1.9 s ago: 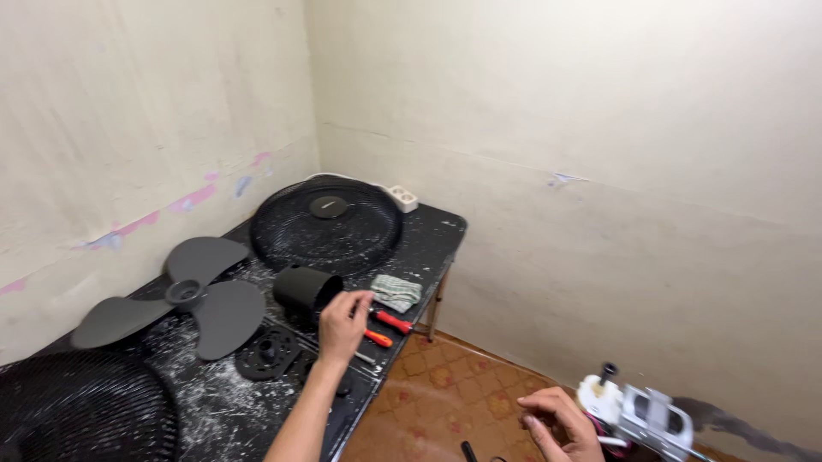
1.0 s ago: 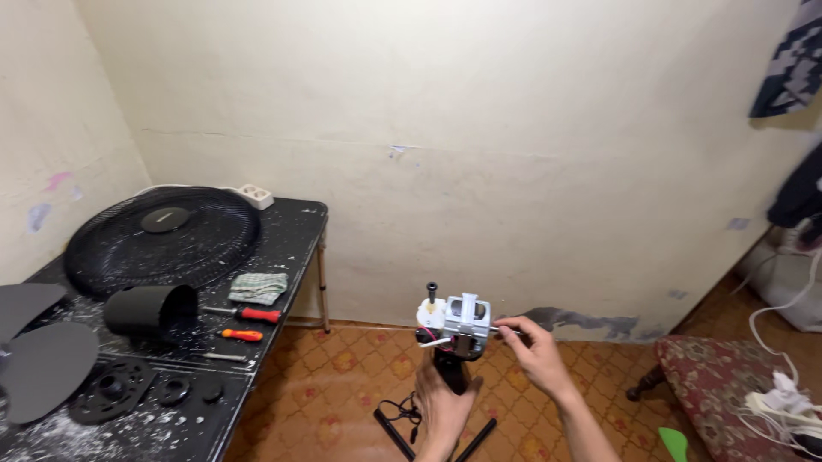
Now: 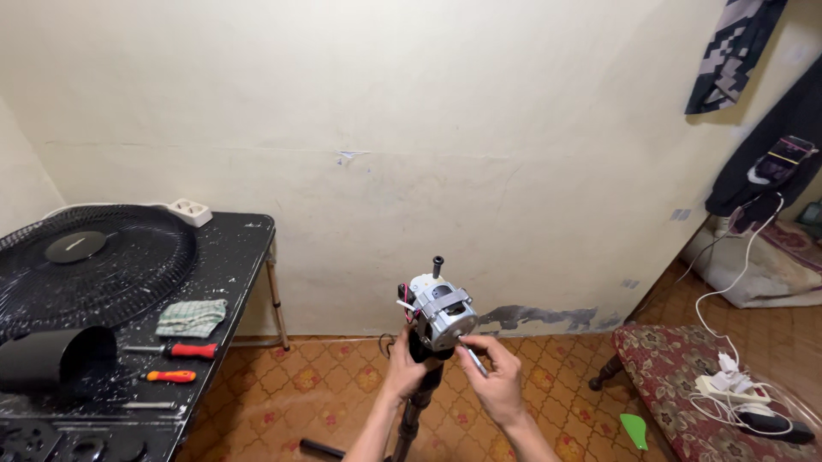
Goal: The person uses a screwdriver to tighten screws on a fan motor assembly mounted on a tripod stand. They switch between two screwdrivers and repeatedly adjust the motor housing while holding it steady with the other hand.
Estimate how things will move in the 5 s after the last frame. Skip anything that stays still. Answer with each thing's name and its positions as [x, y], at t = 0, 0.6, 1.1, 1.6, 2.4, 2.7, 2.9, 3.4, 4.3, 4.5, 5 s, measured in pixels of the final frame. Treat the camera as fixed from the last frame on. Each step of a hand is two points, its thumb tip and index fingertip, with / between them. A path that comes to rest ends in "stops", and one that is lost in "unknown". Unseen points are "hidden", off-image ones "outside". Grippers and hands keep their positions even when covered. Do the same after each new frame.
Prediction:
fan motor on black pedestal stand: [437, 314] [417, 304] [409, 295] [412, 294] [413, 294] [409, 300] [407, 298] [413, 290] stops
left hand: [440, 359]/[423, 321] [428, 340]/[411, 306] [423, 324]/[405, 302] [420, 346]/[392, 304] [417, 334]/[396, 299] [423, 335]/[404, 308] [427, 338]/[404, 308] [411, 342]/[394, 302] [406, 345]/[392, 310] stops
right hand: [460, 352]/[463, 339] [422, 338]/[434, 322] [412, 320]/[412, 283] [410, 319]/[414, 278] [409, 323]/[414, 276] [401, 323]/[407, 278] [402, 320]/[407, 274] [401, 324]/[443, 255] [419, 359]/[418, 336] [411, 367]/[417, 341] [399, 349]/[421, 330]

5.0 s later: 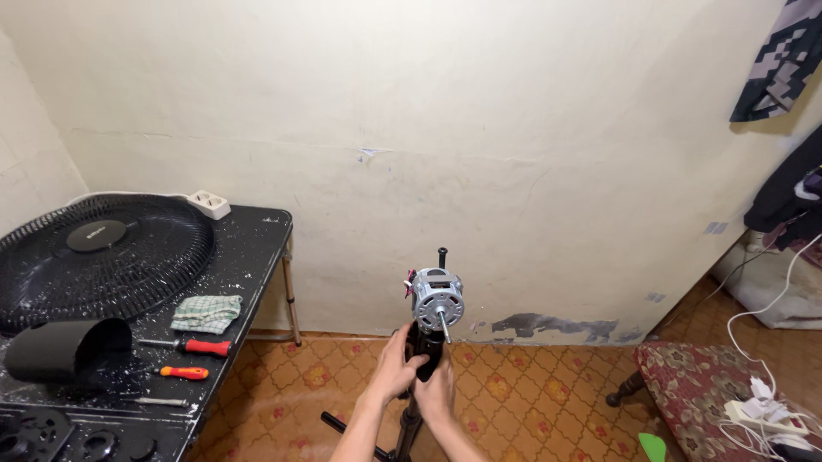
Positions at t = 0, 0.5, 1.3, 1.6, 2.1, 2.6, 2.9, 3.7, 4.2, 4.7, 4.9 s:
fan motor on black pedestal stand: [437, 302] [437, 299] [449, 316] [462, 329] [457, 336] [457, 349] [446, 345] [444, 335] [455, 334] [465, 347] [466, 350]
left hand: [425, 358]/[411, 322] [425, 357]/[413, 331] [451, 353]/[426, 330] [454, 368]/[442, 328] [454, 381]/[441, 327] [463, 378]/[438, 322] [453, 374]/[438, 342] [465, 367]/[443, 339] [475, 365]/[449, 331] [481, 376]/[459, 338] [482, 381]/[458, 342]
right hand: [415, 361]/[438, 342] [432, 376]/[439, 369] [440, 378]/[446, 345] [443, 386]/[441, 371] [446, 397]/[444, 384] [446, 361]/[444, 300] [432, 335]/[434, 309] [426, 313]/[430, 301] [440, 309]/[440, 288] [463, 344]/[458, 300] [469, 360]/[456, 308]

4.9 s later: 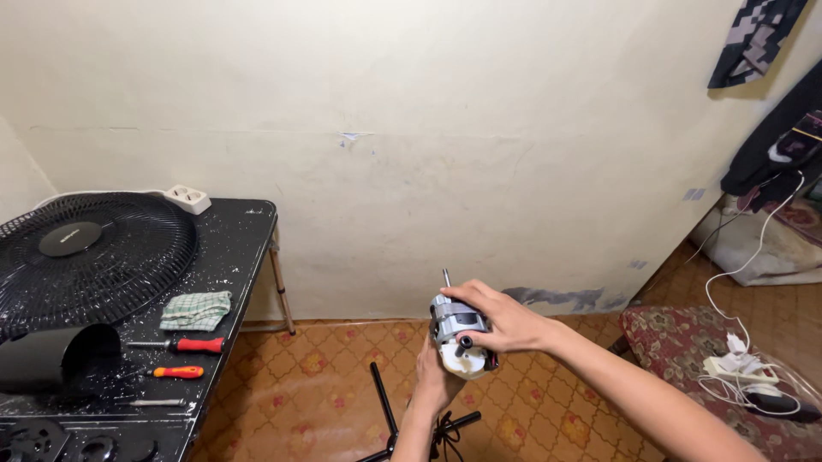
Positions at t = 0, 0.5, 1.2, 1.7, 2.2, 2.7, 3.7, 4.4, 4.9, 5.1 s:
fan motor on black pedestal stand: [459, 330] [431, 308] [431, 297] [434, 301] [443, 289] [436, 298] [451, 307] [442, 298] [436, 298] [435, 297]
red and black handled screwdriver: [181, 345] [181, 345] [181, 345] [181, 345] [181, 345] [181, 345] [181, 345] [181, 345] [189, 336] [191, 316]
left hand: [475, 358]/[450, 322] [451, 337]/[431, 316] [449, 365]/[414, 286] [450, 347]/[414, 269] [455, 327]/[420, 253] [424, 349]/[390, 287] [213, 358]/[214, 335] [205, 354]/[216, 322] [197, 347]/[210, 331] [206, 332]/[226, 309]
right hand: [462, 341]/[445, 290] [425, 307]/[414, 268] [443, 351]/[449, 308] [408, 362]/[413, 347] [421, 348]/[427, 330] [414, 365]/[421, 342] [439, 364]/[439, 342] [431, 355]/[430, 335] stops

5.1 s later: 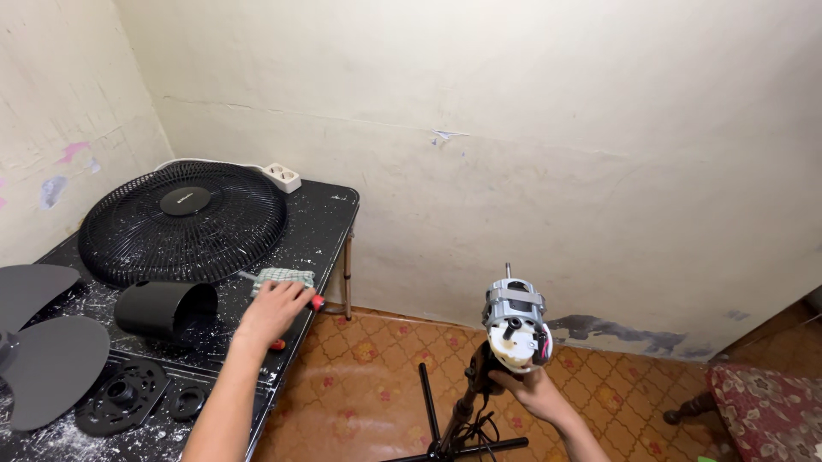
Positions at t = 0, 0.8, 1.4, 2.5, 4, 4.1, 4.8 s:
fan motor on black pedestal stand: [516, 321] [515, 338] [525, 344] [525, 344] [496, 309] [497, 315] [507, 329]
red and black handled screwdriver: [295, 294] [476, 375] [635, 438] [671, 450] [643, 418] [633, 420] [634, 433]
left hand: [290, 307]/[311, 289] [445, 349]/[471, 335] [581, 438]/[627, 430] [630, 354]/[619, 351] [523, 361]/[490, 342] [523, 371]/[486, 345] [538, 383]/[498, 349]
right hand: [495, 379]/[496, 357] [498, 400]/[502, 367] [613, 421]/[590, 388] [590, 420]/[573, 392] [608, 422]/[599, 389] [599, 427]/[593, 394] [581, 425]/[577, 394]

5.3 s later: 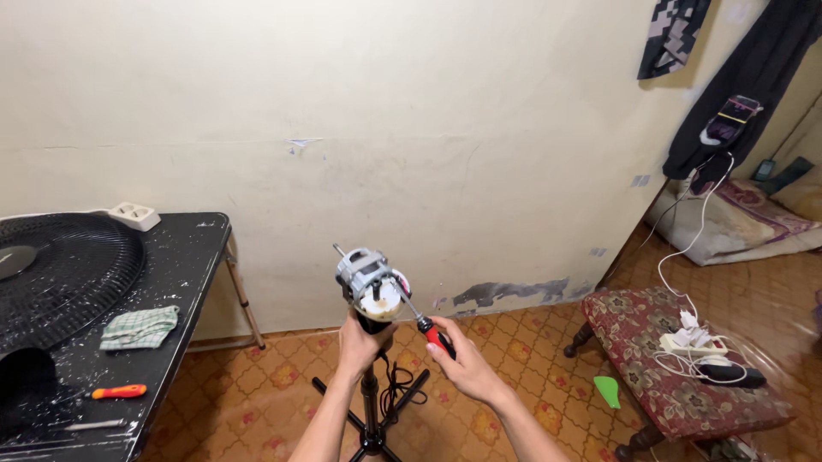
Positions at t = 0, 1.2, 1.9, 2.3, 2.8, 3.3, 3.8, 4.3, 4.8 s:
fan motor on black pedestal stand: [370, 285] [389, 279] [390, 285] [393, 285] [394, 279] [393, 290] stops
red and black handled screwdriver: [428, 327] [432, 322] [434, 328] [439, 332] [443, 329] [461, 330] [444, 326] stops
left hand: [396, 326]/[368, 304] [405, 326]/[383, 300] [405, 325]/[340, 258] [412, 313]/[381, 263] [413, 313]/[358, 258] [409, 338]/[382, 314] [414, 331]/[386, 305] [413, 317]/[351, 266] [409, 301]/[390, 263]
right hand: [429, 348]/[428, 321] [424, 340]/[425, 325] [425, 345]/[424, 329] [432, 351]/[431, 331] [442, 343]/[437, 334] [452, 340]/[453, 340] [437, 340]/[439, 337] stops

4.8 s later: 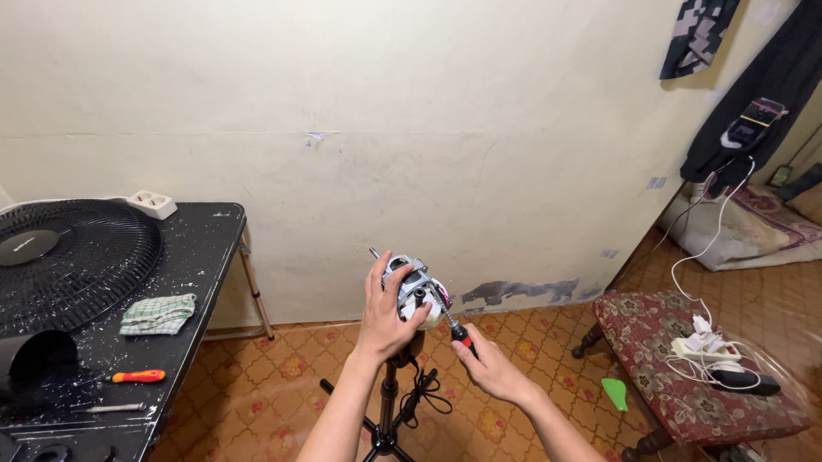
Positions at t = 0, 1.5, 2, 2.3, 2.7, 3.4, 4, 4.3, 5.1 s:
fan motor on black pedestal stand: [411, 290] [405, 285] [395, 290] [400, 299] [413, 344] [410, 351] [412, 337] [411, 300] [407, 287]
red and black handled screwdriver: [459, 332] [460, 328] [456, 329] [460, 339] [472, 385] [479, 407] [474, 389] [468, 344] [452, 333]
left hand: [428, 305]/[409, 267] [424, 320]/[376, 261] [416, 340]/[392, 316] [421, 345]/[397, 324] [436, 387]/[405, 363] [438, 407]/[367, 344] [432, 379]/[402, 350] [432, 342]/[402, 314] [427, 328]/[377, 273]
right hand: [455, 343]/[460, 342] [458, 339]/[456, 323] [452, 341]/[451, 326] [455, 351]/[454, 335] [471, 401]/[468, 382] [477, 426]/[472, 395] [473, 406]/[468, 376] [466, 361]/[466, 333] [454, 347]/[454, 323]

